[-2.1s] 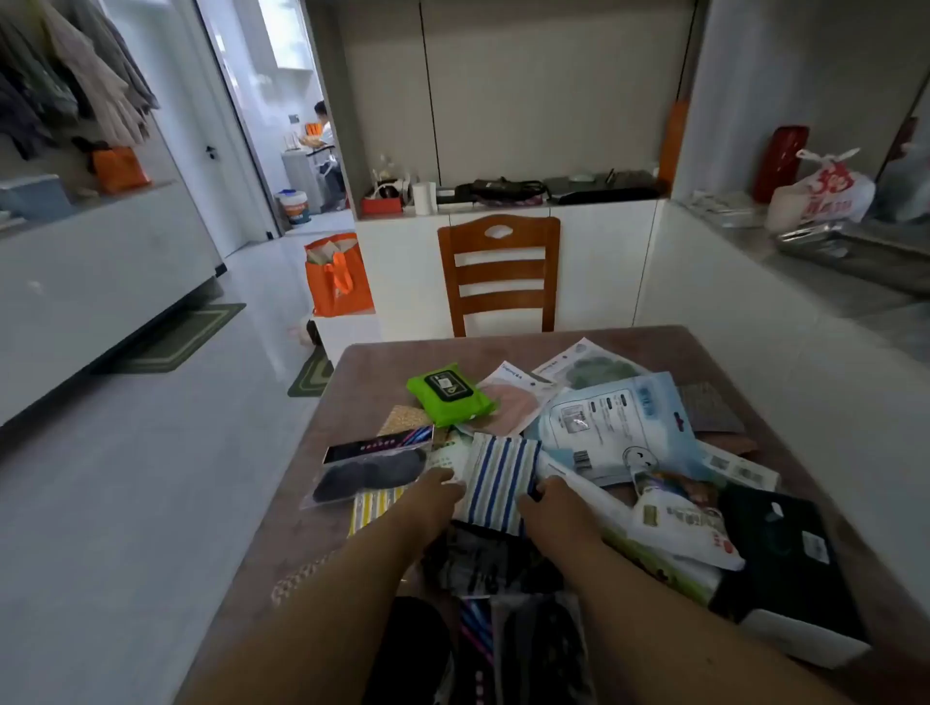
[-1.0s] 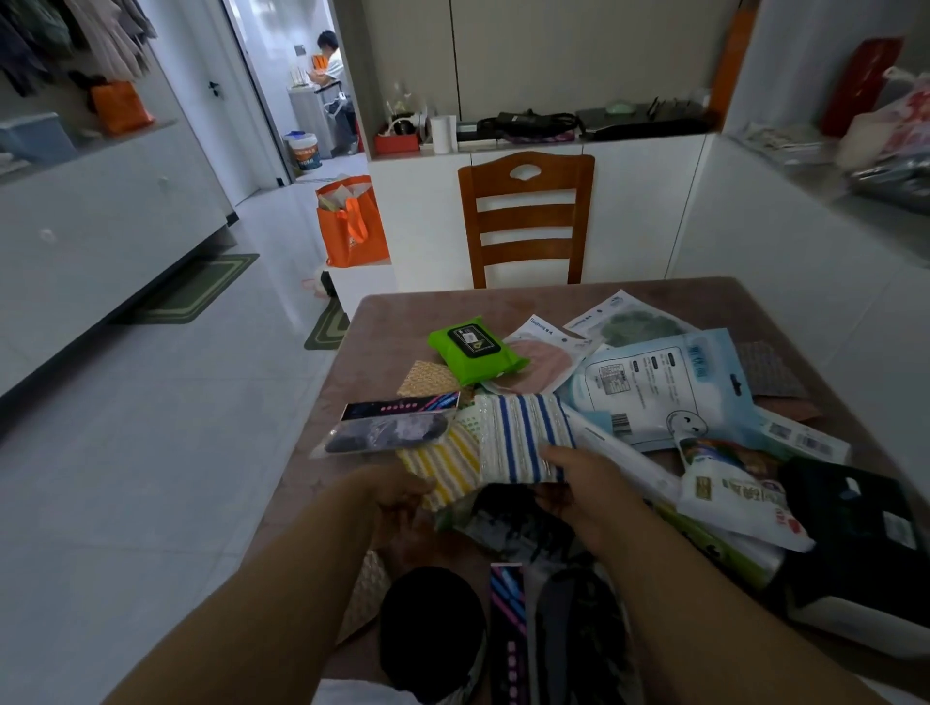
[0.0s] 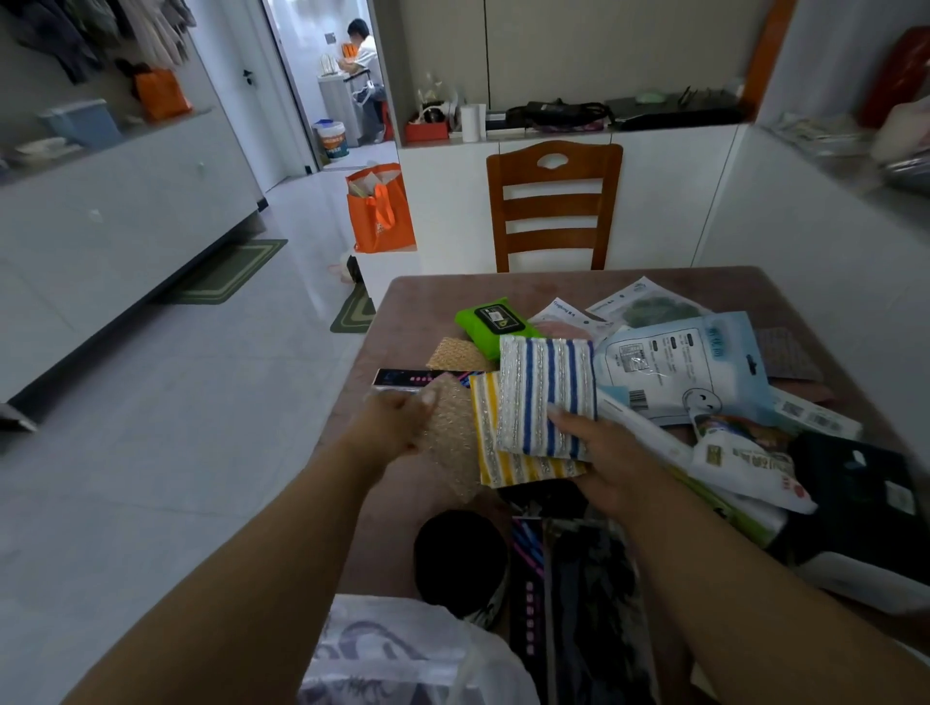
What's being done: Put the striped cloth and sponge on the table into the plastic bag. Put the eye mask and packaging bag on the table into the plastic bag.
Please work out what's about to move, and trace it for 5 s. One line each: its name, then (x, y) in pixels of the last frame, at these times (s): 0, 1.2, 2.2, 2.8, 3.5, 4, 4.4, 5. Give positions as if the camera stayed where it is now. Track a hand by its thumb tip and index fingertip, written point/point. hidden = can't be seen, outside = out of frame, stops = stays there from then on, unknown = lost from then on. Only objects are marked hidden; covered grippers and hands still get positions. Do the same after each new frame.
blue and white striped sponge cloth: (545, 397) outside outside hidden hidden hidden hidden hidden
yellow and white striped sponge cloth: (501, 443) outside hidden hidden hidden hidden hidden hidden
packaged black eye mask: (581, 613) (581, 613) (581, 613) (581, 613) (450, 431) (384, 444) hidden hidden
packaged black eye mask: (549, 499) (549, 499) (561, 484) (547, 482) (456, 411) (401, 429) hidden hidden
packaged black eye mask: (407, 382) (407, 382) (407, 382) (407, 382) (407, 382) (462, 364) (439, 418) (474, 419)
white plastic bag with cartoon face: (414, 657) outside (493, 662) (493, 662) (493, 662) hidden hidden hidden
left hand: (435, 390)/(436, 419) (231, 645)/(266, 657) (445, 457)/(450, 469) (447, 451)/(448, 449) (441, 414)/(444, 419) (385, 428)/(385, 445) (424, 414)/(448, 428) (467, 425)/(466, 429)
right hand: (542, 411)/(535, 400) outside (564, 503)/(579, 462) (554, 530)/(586, 447) (479, 358)/(490, 380) (498, 372)/(499, 373) (467, 427)/(476, 437) unknown

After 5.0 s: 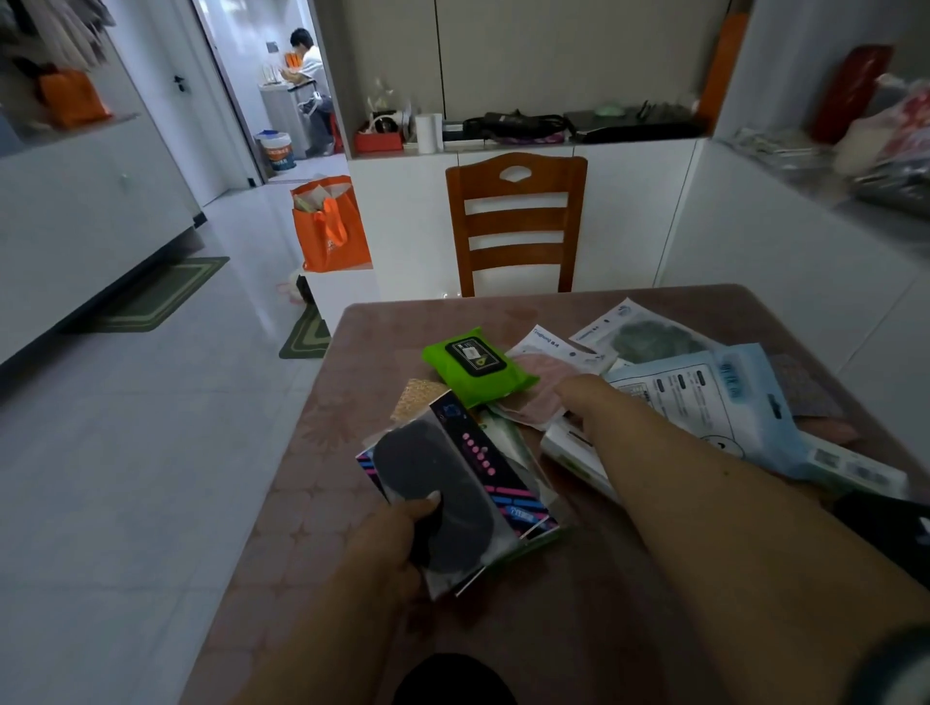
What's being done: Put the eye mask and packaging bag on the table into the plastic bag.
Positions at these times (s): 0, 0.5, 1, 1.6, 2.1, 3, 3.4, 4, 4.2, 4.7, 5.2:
packaged black eye mask: (455, 490) (465, 515) (474, 595) (526, 592) hidden hidden hidden hidden hidden hidden hidden
packaged round pink mat: (551, 380) (554, 380) (486, 483) (481, 511) hidden hidden hidden hidden hidden hidden hidden
light blue packaging bag: (712, 407) (712, 407) (712, 407) (655, 376) (492, 521) (546, 472) (541, 483) (534, 565) (548, 558) outside outside
packaged green flower-shaped mat: (647, 339) (647, 339) (647, 339) (647, 339) (647, 339) (654, 347) (643, 336) (483, 460) (497, 428) (488, 472) outside
left hand: (446, 501)/(445, 502) (456, 518)/(458, 522) (357, 471)/(446, 487) (467, 516)/(459, 516) (474, 513)/(467, 510) (518, 463)/(515, 452) (514, 467)/(510, 462) (491, 483)/(497, 478) (495, 459)/(501, 434) outside/(406, 587) outside

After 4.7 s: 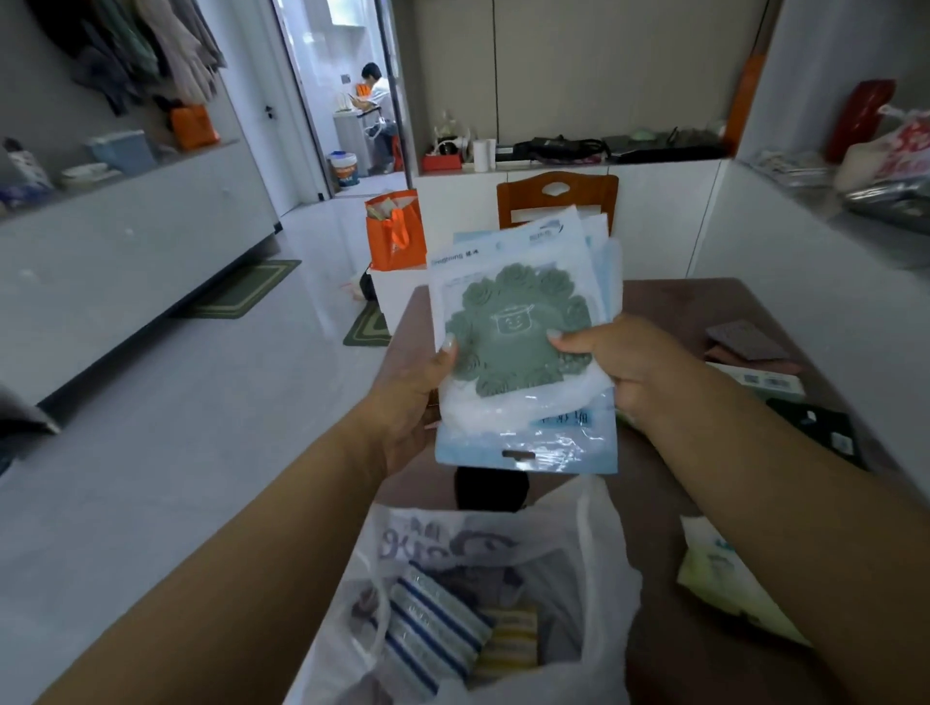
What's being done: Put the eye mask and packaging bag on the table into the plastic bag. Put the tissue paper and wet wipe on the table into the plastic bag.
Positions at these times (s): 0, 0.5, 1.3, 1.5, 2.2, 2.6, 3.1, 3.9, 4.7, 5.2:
light blue packaging bag: (535, 422) (547, 595) (532, 608) (549, 625) outside (625, 630) (600, 607) stops
packaged green flower-shaped mat: (517, 329) (481, 517) (485, 515) (495, 526) (466, 699) (497, 605) (513, 608) stops
yellow and white tissue pack: (734, 579) (734, 579) (734, 579) (734, 579) (734, 579) (734, 579) (734, 579) (675, 451) (589, 408) (577, 361)
white plastic bag with cartoon face: (480, 603) (463, 661) (460, 661) (463, 664) (455, 668) (498, 625) (527, 580) stops
left hand: (462, 342)/(478, 359) (407, 523)/(409, 567) (372, 548)/(379, 584) (361, 531)/(394, 562) (309, 421)/(383, 449) (347, 384)/(400, 417) (608, 400)/(607, 446) (628, 378)/(665, 426) (596, 355)/(610, 367) (517, 330)/(516, 340)
right hand: (539, 343)/(542, 333) (510, 484)/(531, 451) (521, 495)/(516, 479) (531, 515)/(528, 498) (468, 670)/(463, 630) (512, 563)/(496, 512) (635, 438)/(641, 437) (686, 354)/(683, 390) (601, 342)/(597, 370) (579, 321)/(575, 336)

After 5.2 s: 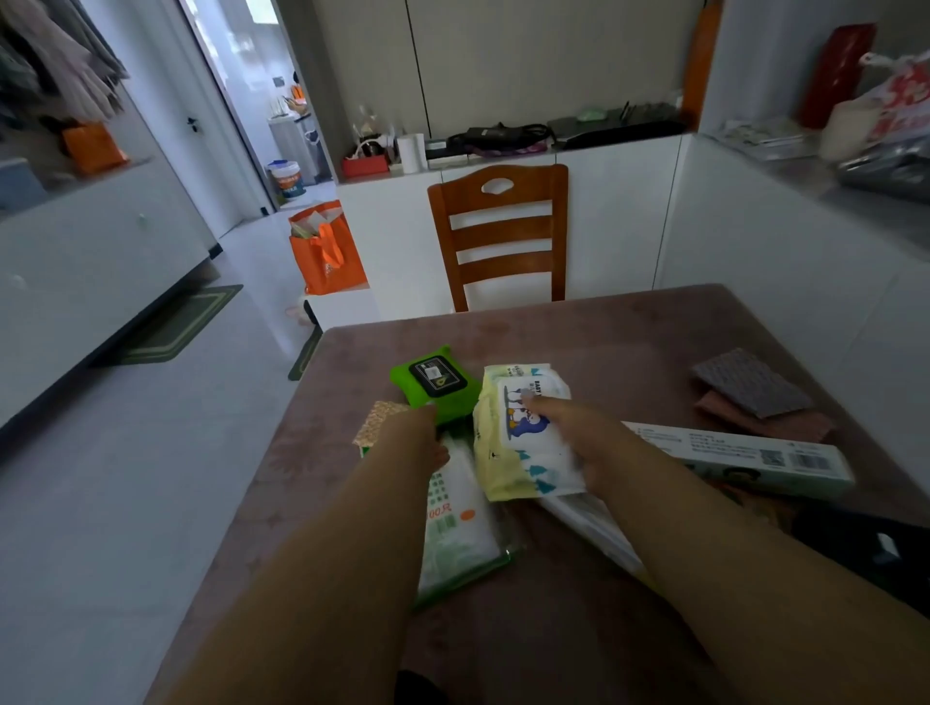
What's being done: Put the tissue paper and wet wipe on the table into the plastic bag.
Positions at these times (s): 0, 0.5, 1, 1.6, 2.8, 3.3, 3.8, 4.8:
yellow and white tissue pack: (526, 432) (542, 412) outside hidden outside hidden hidden outside
green wet wipe pack: (436, 384) (438, 392) (515, 525) outside hidden outside stops
white food pouch: (776, 613) (776, 613) (776, 613) (776, 613) (776, 613) (776, 613) (708, 545) outside
left hand: (434, 404)/(432, 424) (430, 404)/(432, 401) (453, 572)/(487, 582) outside unknown
right hand: (511, 401)/(509, 421) (534, 384)/(524, 398) (603, 454)/(544, 438) outside outside (537, 683)/(571, 664) (718, 549)/(720, 557) outside

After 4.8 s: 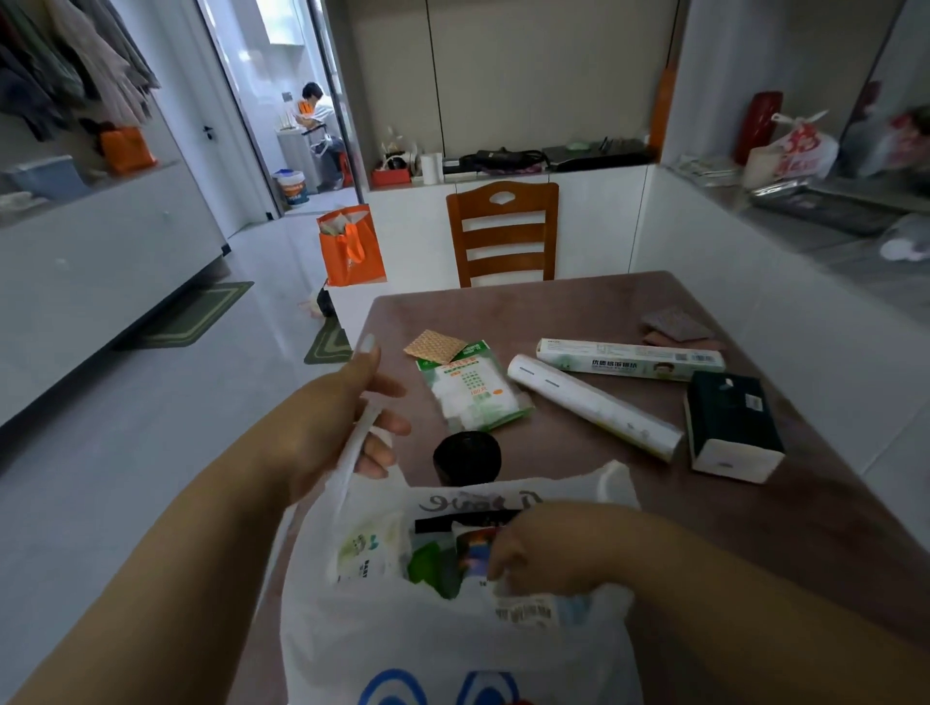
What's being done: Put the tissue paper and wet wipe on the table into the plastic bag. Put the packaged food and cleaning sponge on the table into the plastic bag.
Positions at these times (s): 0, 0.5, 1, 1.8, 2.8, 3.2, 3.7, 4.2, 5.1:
white food pouch: (509, 574) (498, 536) hidden hidden hidden hidden hidden hidden hidden
green and white disposable glove pack: (474, 388) (474, 388) (470, 374) (423, 354) (520, 313) (617, 325) (604, 326) (604, 322) (501, 462)
tan woven sponge: (434, 347) (434, 347) (434, 347) (434, 347) (522, 319) (619, 327) (608, 326) (575, 318) (461, 442)
purple woven sponge: (677, 324) (677, 324) (677, 324) (677, 324) (677, 324) (664, 321) (675, 271) (614, 294) (518, 463)
pink woven sponge: (680, 342) (680, 342) (680, 342) (680, 342) (680, 342) (672, 340) (666, 308) (624, 340) (478, 533)
white plastic bag with cartoon face: (462, 603) (526, 554) (526, 554) (526, 554) (526, 554) (526, 554) (526, 554) (526, 554) (457, 619)
left hand: (374, 341)/(408, 399) (506, 273)/(494, 308) (467, 385)/(462, 399) (430, 360)/(434, 356) (524, 303)/(525, 316) (621, 313)/(612, 326) (607, 310)/(600, 325) (615, 291)/(615, 301) (490, 483)/(484, 470)
right hand: (494, 584)/(491, 582) (538, 366)/(540, 376) (479, 399)/(490, 401) (484, 324)/(490, 337) (535, 306)/(550, 299) (680, 295)/(686, 307) (664, 272)/(675, 279) (601, 299)/(589, 311) (637, 415)/(606, 455)

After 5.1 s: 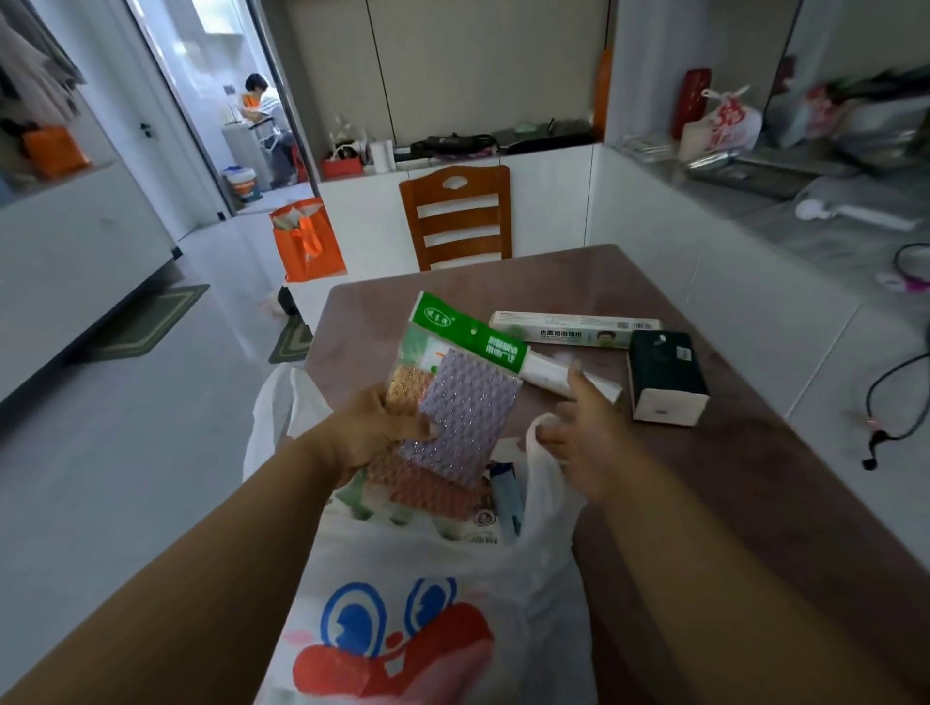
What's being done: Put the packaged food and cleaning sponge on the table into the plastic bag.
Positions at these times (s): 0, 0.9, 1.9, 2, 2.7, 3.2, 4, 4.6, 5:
green and white disposable glove pack: (443, 414) (523, 436) (523, 436) (523, 436) (523, 436) (523, 436) (523, 436) (523, 436) (471, 301)
tan woven sponge: (405, 400) hidden (493, 448) (493, 448) hidden hidden hidden hidden hidden
purple woven sponge: (461, 416) hidden (542, 456) (542, 456) hidden hidden hidden hidden hidden
black round container: (423, 403) (423, 403) (447, 347) (447, 345) (440, 412) (426, 393) (423, 362) (470, 432) (405, 327)
white plastic bag with cartoon face: (429, 581) (464, 540) (492, 467) (481, 478) (461, 499) (477, 473) (433, 494) (451, 494) (446, 394)
left hand: (436, 437)/(428, 424) (454, 438)/(440, 455) (454, 330)/(433, 324) (453, 325)/(434, 314) (384, 395)/(384, 373) (420, 397)/(378, 378) (348, 340)/(377, 359) (350, 288)/(393, 318) (244, 162)/(320, 190)
right hand: (566, 363)/(544, 404) (571, 247)/(542, 304) (514, 274)/(539, 308) (516, 288)/(556, 304) (511, 290)/(503, 330) (530, 282)/(518, 320) (412, 361)/(425, 326) (505, 384)/(516, 353) (499, 179)/(505, 122)

